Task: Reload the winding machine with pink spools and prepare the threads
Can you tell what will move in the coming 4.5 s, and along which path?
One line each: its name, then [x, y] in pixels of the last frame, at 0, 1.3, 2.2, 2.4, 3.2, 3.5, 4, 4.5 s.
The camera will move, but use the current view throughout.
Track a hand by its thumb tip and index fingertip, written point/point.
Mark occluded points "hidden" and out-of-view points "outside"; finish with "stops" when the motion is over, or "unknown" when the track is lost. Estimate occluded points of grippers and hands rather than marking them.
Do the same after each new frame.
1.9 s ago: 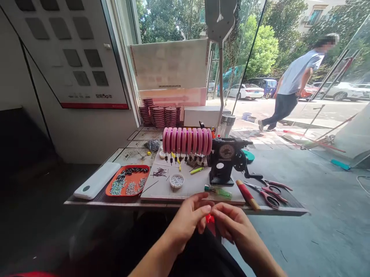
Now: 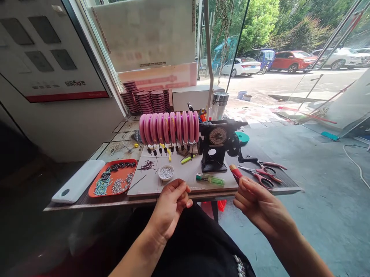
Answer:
thin thread: [214, 183] [196, 207] hidden hidden [157, 247] [157, 252] [157, 255] [156, 256]
small dark tube sleeve: hidden hidden hidden hidden [155, 248] [157, 252] [156, 256] [156, 256]
left hand: [189, 181]/[188, 192] [188, 194]/[189, 189] [141, 206]/[142, 208] [155, 173]/[156, 174] [153, 251]/[153, 246] [156, 254]/[156, 253] [156, 255]/[157, 258] [155, 257]/[157, 258]
right hand: [242, 180]/[252, 193] [212, 228]/[210, 227] [161, 251]/[162, 262] [164, 244]/[162, 254] [158, 243]/[164, 252] [159, 252]/[161, 256] [160, 253]/[161, 261] [160, 252]/[160, 262]

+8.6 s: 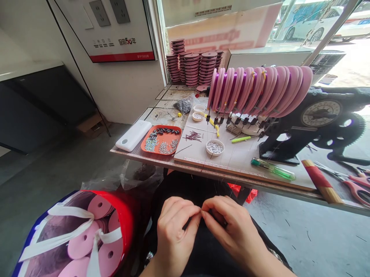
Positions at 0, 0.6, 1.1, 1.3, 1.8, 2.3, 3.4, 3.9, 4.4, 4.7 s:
thin thread: [201, 211] [203, 209] [204, 210] [204, 209] [204, 212] [211, 208] [202, 203] [204, 200] stops
small dark tube sleeve: hidden hidden hidden hidden hidden [208, 208] [201, 203] [202, 200] hidden hidden
left hand: [196, 211]/[202, 215] [199, 209]/[202, 215] [199, 209]/[203, 215] [199, 209]/[203, 215] [204, 209]/[202, 219] [213, 215]/[205, 200] [197, 197]/[198, 207] [206, 202]/[203, 204] [205, 200]/[202, 205] [203, 200]/[201, 205]
right hand: [206, 212]/[205, 218] [207, 209]/[206, 215] [209, 209]/[206, 211] [209, 208]/[208, 218] [207, 209]/[211, 223] [215, 205]/[215, 215] [207, 202]/[207, 212] [206, 199]/[206, 210] [206, 201]/[201, 206] [207, 202]/[202, 206]

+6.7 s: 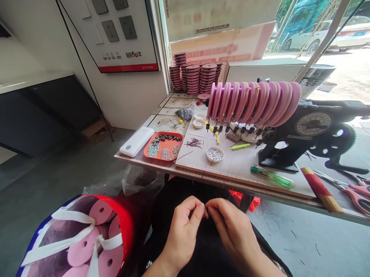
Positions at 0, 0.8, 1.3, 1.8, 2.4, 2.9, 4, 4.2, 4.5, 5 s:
thin thread: [205, 206] [200, 207] [196, 198] [197, 194] [198, 188] [196, 191] [190, 181] [187, 167] [191, 168] [191, 169]
tiny metal swivel: hidden hidden hidden hidden [190, 185] [195, 191] hidden hidden hidden hidden
left hand: [204, 202]/[205, 220] [196, 204]/[197, 215] [182, 179]/[180, 188] [169, 152]/[171, 154] [189, 178]/[185, 180] [194, 189]/[182, 187] [184, 176]/[186, 182] [178, 175]/[181, 168] [186, 187]/[189, 166] [183, 187]/[188, 168]
right hand: [213, 208]/[209, 216] [206, 209]/[202, 209] [199, 200]/[199, 207] [201, 195]/[199, 202] [202, 190]/[202, 195] [200, 192]/[200, 198] [195, 181]/[194, 185] [196, 168]/[194, 172] [195, 166]/[194, 173] [193, 166]/[193, 172]

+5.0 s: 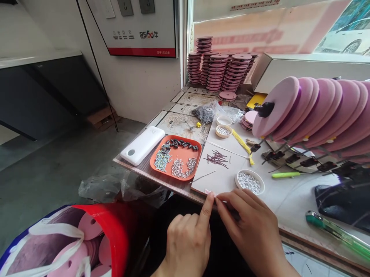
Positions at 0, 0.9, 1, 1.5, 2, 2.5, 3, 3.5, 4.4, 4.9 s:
thin thread: [214, 197] [244, 203] [244, 203] [246, 203] [249, 202] [302, 244] [310, 247] [327, 256] [342, 254] hidden
small dark tube sleeve: hidden hidden hidden hidden hidden hidden hidden hidden [342, 252] [368, 256]
left hand: [200, 220]/[210, 194] [202, 212]/[212, 190] [202, 211]/[212, 189] [202, 210]/[212, 189] [209, 217]/[216, 191] [305, 256]/[287, 235] [304, 242]/[288, 242] outside/[317, 253] [347, 276]/[334, 229] unknown
right hand: [222, 198]/[219, 205] [293, 216]/[293, 236] [295, 217]/[298, 239] [300, 218]/[304, 240] [307, 224]/[309, 243] [310, 253]/[313, 264] [334, 258]/[323, 262] [329, 265]/outside outside outside

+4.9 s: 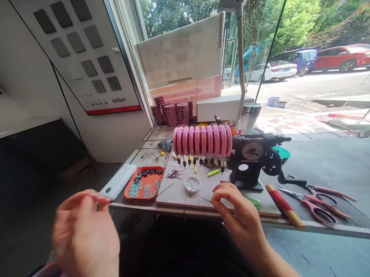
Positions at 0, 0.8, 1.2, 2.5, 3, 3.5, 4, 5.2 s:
thin thread: [206, 200] [199, 209] [198, 211] [201, 213] [202, 215] [202, 224] [208, 229] [210, 229]
left hand: [110, 200]/[106, 197] [198, 208]/[199, 210] [200, 215]/[196, 205] [200, 213]/[200, 218] [201, 214]/[199, 216] [204, 224]/[205, 229] [213, 233]/[218, 242] [211, 230]/[212, 232]
right hand: [215, 199]/[216, 206] [203, 210]/[205, 219] [201, 214]/[203, 222] unknown

